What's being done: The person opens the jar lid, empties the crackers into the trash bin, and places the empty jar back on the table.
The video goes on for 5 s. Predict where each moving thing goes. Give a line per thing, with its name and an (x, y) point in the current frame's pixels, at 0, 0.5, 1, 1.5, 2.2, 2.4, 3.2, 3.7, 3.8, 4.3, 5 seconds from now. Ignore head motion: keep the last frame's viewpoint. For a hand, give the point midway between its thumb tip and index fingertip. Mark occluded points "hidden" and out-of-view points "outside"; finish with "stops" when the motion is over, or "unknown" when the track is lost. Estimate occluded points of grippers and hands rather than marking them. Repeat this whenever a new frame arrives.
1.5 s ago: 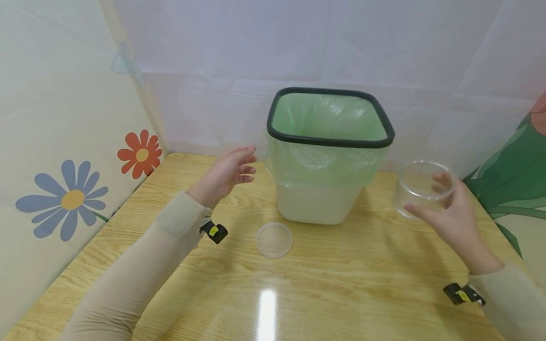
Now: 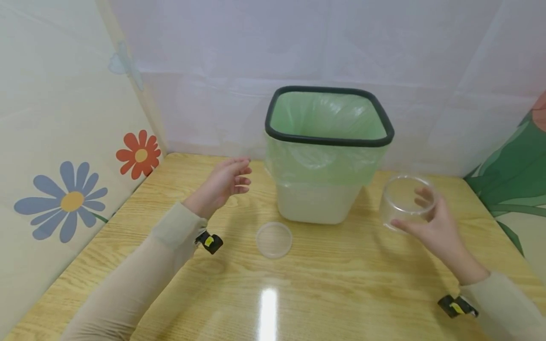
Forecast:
clear plastic jar: (406, 205) (400, 210) (394, 214) (392, 218) (388, 221) (386, 222) (383, 225) (382, 226) (382, 227) (380, 232) (379, 236)
left hand: (240, 161) (240, 165) (239, 168) (238, 174) (237, 180) (238, 181) (236, 184) (235, 186) (235, 187) (233, 189) (232, 191)
right hand: (398, 203) (391, 208) (385, 213) (382, 216) (380, 220) (379, 221) (376, 225) (376, 227) (376, 227) (374, 232) (374, 237)

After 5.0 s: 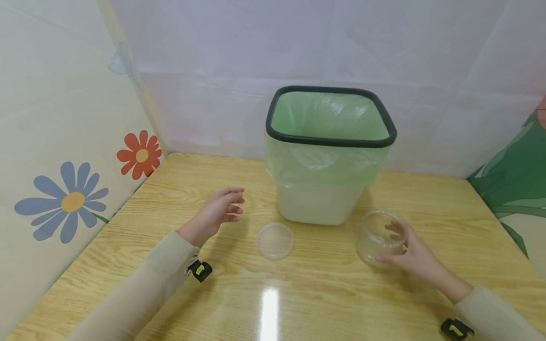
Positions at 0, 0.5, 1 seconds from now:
right hand: (375, 239) (379, 240) (407, 236)

